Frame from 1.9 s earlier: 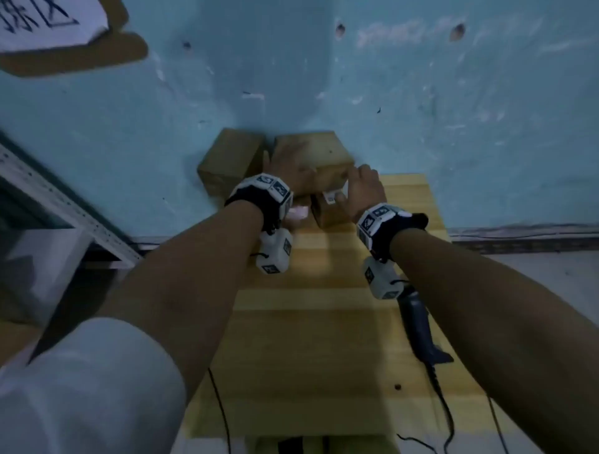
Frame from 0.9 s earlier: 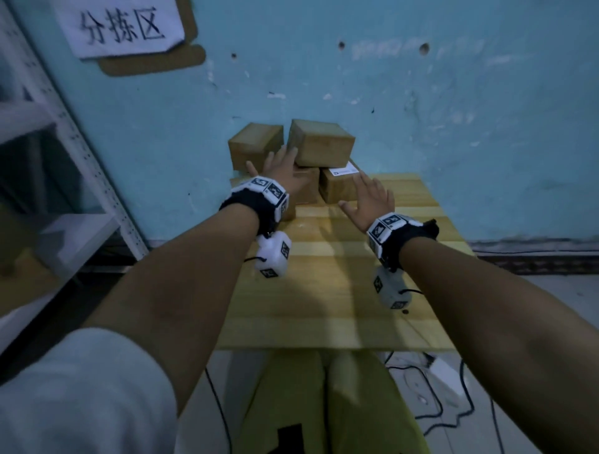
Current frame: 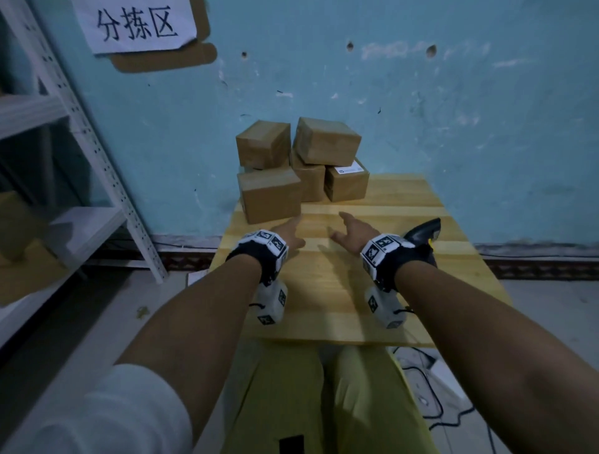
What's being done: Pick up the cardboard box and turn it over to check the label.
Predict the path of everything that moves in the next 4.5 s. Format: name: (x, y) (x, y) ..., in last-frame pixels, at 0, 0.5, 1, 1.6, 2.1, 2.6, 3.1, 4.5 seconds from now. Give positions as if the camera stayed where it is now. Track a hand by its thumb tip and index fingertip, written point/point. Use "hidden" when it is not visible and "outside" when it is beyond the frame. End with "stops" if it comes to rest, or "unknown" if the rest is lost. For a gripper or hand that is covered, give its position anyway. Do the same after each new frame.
cardboard box with yellow-cornered white label: (271, 194) (271, 194) (275, 186) (274, 188) (275, 189) (275, 194) (297, 188) (319, 202)
left hand: (303, 246)/(297, 218) (305, 250)/(301, 231) (280, 193)/(278, 187) (271, 195)/(238, 167) (267, 201)/(240, 172) (272, 208)/(241, 191) (288, 198)/(273, 204) (303, 183)/(292, 176)
right hand: (329, 234)/(342, 213) (321, 250)/(336, 234) (312, 229)/(327, 216) (288, 204)/(301, 183) (286, 203)/(300, 184) (289, 197)/(302, 171) (317, 190)/(346, 180) (326, 229)/(346, 182)

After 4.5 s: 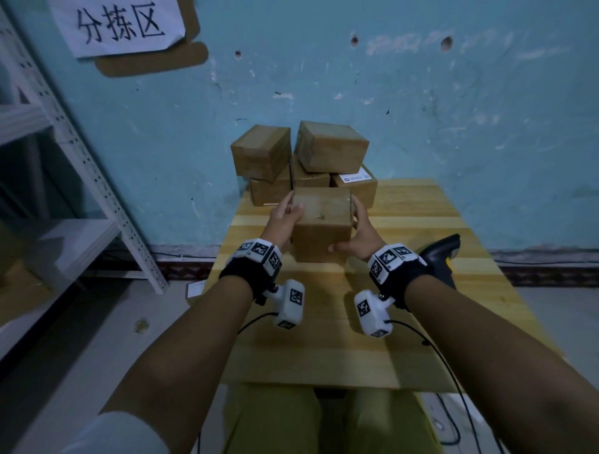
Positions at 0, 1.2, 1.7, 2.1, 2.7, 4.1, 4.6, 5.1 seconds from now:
left hand: (303, 201)/(291, 191) (310, 205)/(282, 197) (306, 208)/(292, 203) (334, 204)/(285, 200) (320, 245)/(291, 212) (300, 230)/(297, 208) (300, 226)/(292, 209) (325, 234)/(299, 202)
right hand: (330, 251)/(352, 197) (331, 219)/(332, 211) (323, 222)/(338, 216) (313, 229)/(358, 203) (310, 252)/(355, 211) (332, 256)/(373, 202) (324, 234)/(329, 239) (330, 226)/(351, 208)

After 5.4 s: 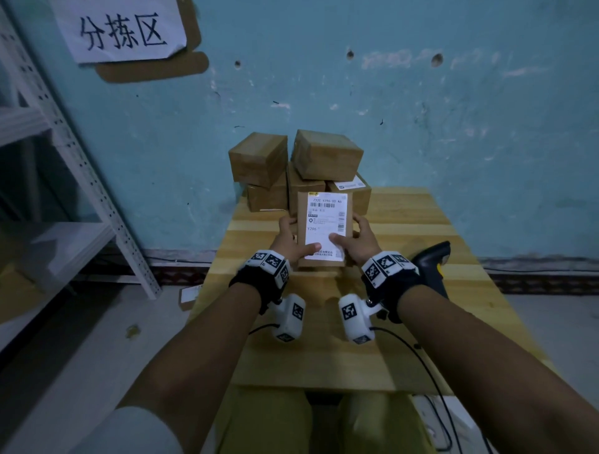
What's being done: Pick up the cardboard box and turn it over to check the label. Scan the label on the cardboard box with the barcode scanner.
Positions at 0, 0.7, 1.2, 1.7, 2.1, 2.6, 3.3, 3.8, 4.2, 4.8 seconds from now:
cardboard box with yellow-cornered white label: (325, 227) (324, 230) (329, 231) (334, 234) (338, 232) (338, 232) (337, 233) (330, 229) stops
black handheld barcode scanner: (430, 265) (430, 265) (430, 265) (444, 271) (438, 266) (423, 247) (414, 271) (389, 283) (384, 278) (383, 264)
left hand: (320, 249)/(294, 224) (320, 253)/(292, 226) (327, 253)/(294, 226) (330, 257)/(299, 229) (334, 257)/(304, 229) (336, 258)/(303, 227) (334, 257)/(301, 229) (333, 261)/(304, 231) (341, 258)/(308, 229) (335, 260)/(303, 229)
right hand: (331, 240)/(348, 218) (334, 241)/(348, 218) (376, 242)/(386, 234) (403, 286)/(445, 271) (422, 284)/(439, 277) (389, 251)/(399, 249) (367, 255)/(375, 252) (342, 260)/(346, 258) (338, 256)/(340, 257) (339, 260)/(346, 253)

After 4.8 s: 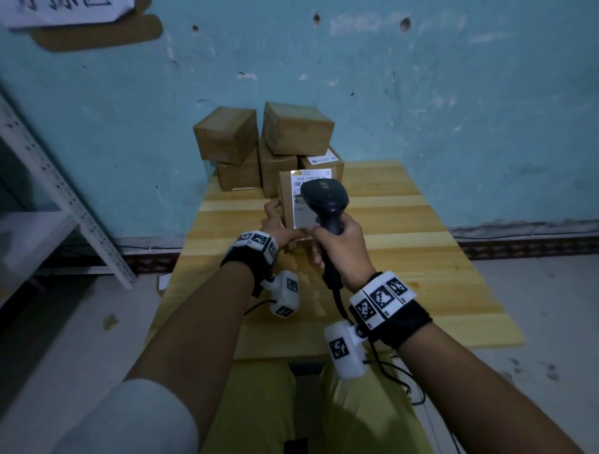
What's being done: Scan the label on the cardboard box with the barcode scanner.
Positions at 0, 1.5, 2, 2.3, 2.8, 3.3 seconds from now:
cardboard box with yellow-cornered white label: (301, 201) (393, 197) (408, 202) (406, 199) (419, 199) (419, 199)
black handheld barcode scanner: (328, 212) (440, 191) (450, 195) (445, 191) (399, 167) (344, 192)
left hand: (309, 234)/(276, 205) (393, 191)/(369, 192) (407, 203)/(385, 198) (413, 198)/(389, 193) (359, 178)/(350, 185) (285, 195)/(290, 192)
right hand: (310, 232)/(317, 224) (419, 196)/(433, 194) (431, 198)/(447, 197) (425, 197)/(442, 196) (380, 178)/(396, 172) (333, 204)/(337, 202)

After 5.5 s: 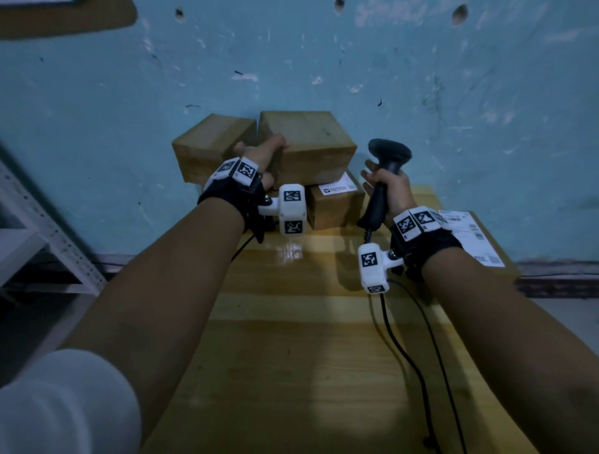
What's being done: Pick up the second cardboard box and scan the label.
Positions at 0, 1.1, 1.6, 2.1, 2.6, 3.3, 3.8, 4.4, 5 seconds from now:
cardboard box with blue-marked white label: (306, 147) (280, 250) (299, 271) (299, 278) (301, 282) (297, 267) (294, 264) stops
black handheld barcode scanner: (385, 171) (371, 247) (364, 244) (367, 252) (369, 262) (370, 259) (355, 280) (340, 319) (322, 337)
left hand: (288, 142)/(272, 152) (272, 306)/(267, 247) (305, 316)/(275, 259) (284, 292)/(257, 245) (289, 311)/(255, 266) (284, 282)/(257, 260) (283, 279)/(257, 261) stops
right hand: (366, 179)/(367, 164) (339, 253)/(350, 238) (329, 259)/(353, 238) (325, 267)/(346, 245) (337, 276)/(348, 256) (341, 273)/(346, 263) (324, 292)/(332, 289) (311, 323)/(315, 314) (288, 348)/(299, 334)

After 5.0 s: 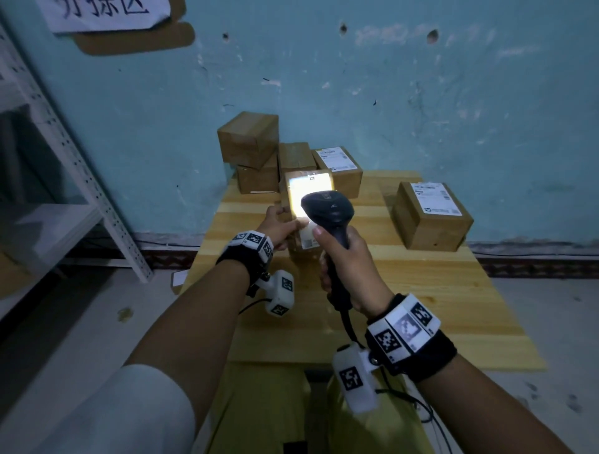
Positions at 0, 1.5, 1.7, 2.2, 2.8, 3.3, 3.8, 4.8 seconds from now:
cardboard box with blue-marked white label: (309, 210) (307, 210) (307, 210) (310, 207) (348, 211) (381, 208) (385, 209) (390, 207)
black handheld barcode scanner: (332, 227) (332, 227) (332, 228) (371, 208) (393, 208) (416, 209) stops
left hand: (301, 221)/(283, 210) (300, 222)/(283, 212) (300, 221)/(284, 211) (302, 213)/(286, 212) (339, 196)/(333, 221) (378, 188)/(362, 211) (380, 183)/(369, 209) (376, 195)/(368, 210)
right hand: (314, 229)/(318, 231) (311, 236)/(318, 248) (310, 238)/(317, 246) (349, 219)/(354, 214) (369, 217)/(372, 213) (393, 215)/(404, 207) stops

